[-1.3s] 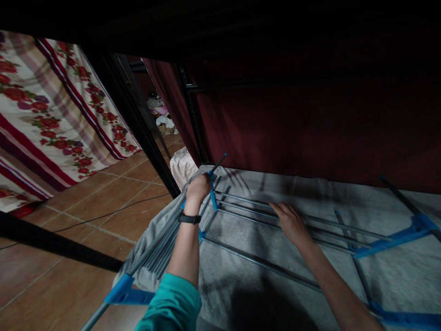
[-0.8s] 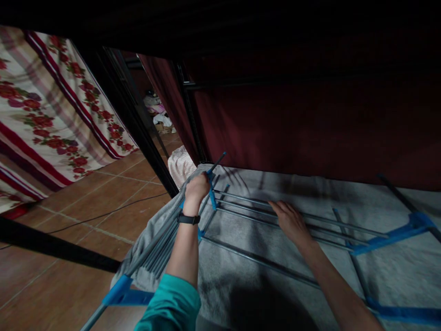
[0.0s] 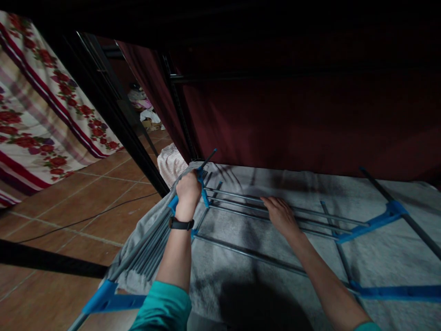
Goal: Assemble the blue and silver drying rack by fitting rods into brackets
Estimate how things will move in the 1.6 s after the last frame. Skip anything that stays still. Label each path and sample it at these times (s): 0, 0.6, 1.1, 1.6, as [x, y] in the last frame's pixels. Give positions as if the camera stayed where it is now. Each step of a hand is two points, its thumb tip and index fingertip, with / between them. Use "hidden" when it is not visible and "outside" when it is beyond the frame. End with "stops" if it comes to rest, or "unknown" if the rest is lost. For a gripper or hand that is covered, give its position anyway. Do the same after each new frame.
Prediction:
silver metal rod: [277, 203] [268, 200] stops
left hand: [199, 178]/[197, 175] [238, 197]/[244, 190] [241, 197]/[247, 197] [240, 197]/[245, 195]
right hand: [270, 208]/[259, 200] [267, 205]/[258, 198] [335, 233]/[334, 225] [358, 224]/[361, 215]

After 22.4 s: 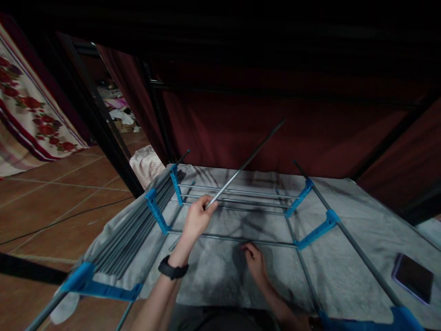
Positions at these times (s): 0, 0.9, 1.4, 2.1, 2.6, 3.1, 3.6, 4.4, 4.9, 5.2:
silver metal rod: [231, 180] [222, 236] [229, 229] [237, 227] [236, 223] [226, 218] [215, 212] [192, 201] [186, 190] [178, 160]
left hand: [217, 203]/[215, 206] [203, 241]/[205, 240] [193, 235]/[195, 233] [180, 224]/[172, 213] [184, 215]/[184, 213] [197, 210]/[198, 210] [211, 208]/[212, 207] [224, 212]/[224, 210] [230, 216]/[226, 209] [226, 213]/[226, 203]
right hand: [246, 252]/[240, 251] [271, 226]/[272, 226] [280, 224]/[281, 224] [287, 230]/[288, 228] [283, 231]/[285, 228] [276, 228]/[279, 228] [265, 227]/[265, 227] [250, 227]/[252, 227] [247, 228]/[250, 227] [246, 230]/[246, 228]

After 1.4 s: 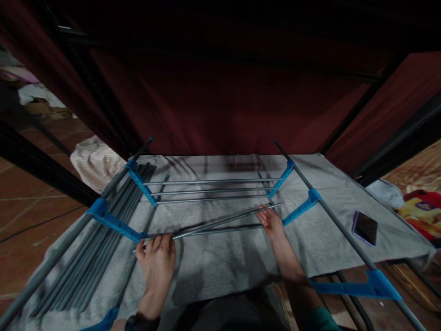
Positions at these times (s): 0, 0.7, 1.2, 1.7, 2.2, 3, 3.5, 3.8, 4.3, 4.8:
silver metal rod: [214, 224] [222, 221] [221, 217] [209, 214] [196, 209] [164, 202] [154, 190] [131, 155] [256, 184] [221, 211]
left hand: [171, 241]/[174, 237] [152, 233]/[138, 223] [153, 225]/[153, 221] [170, 216]/[171, 214] [187, 210]/[190, 207] [205, 210]/[205, 207] [213, 212]/[208, 204] [208, 210]/[206, 199] [193, 217]/[203, 205] [182, 227]/[195, 215]
right hand: [265, 208]/[265, 208] [271, 212]/[272, 210] [268, 213]/[269, 210] [260, 212]/[264, 211] [250, 213]/[250, 214] [236, 216]/[238, 216] [233, 218]/[235, 217] [232, 221]/[231, 219] [244, 216]/[244, 212] [246, 215]/[247, 211]

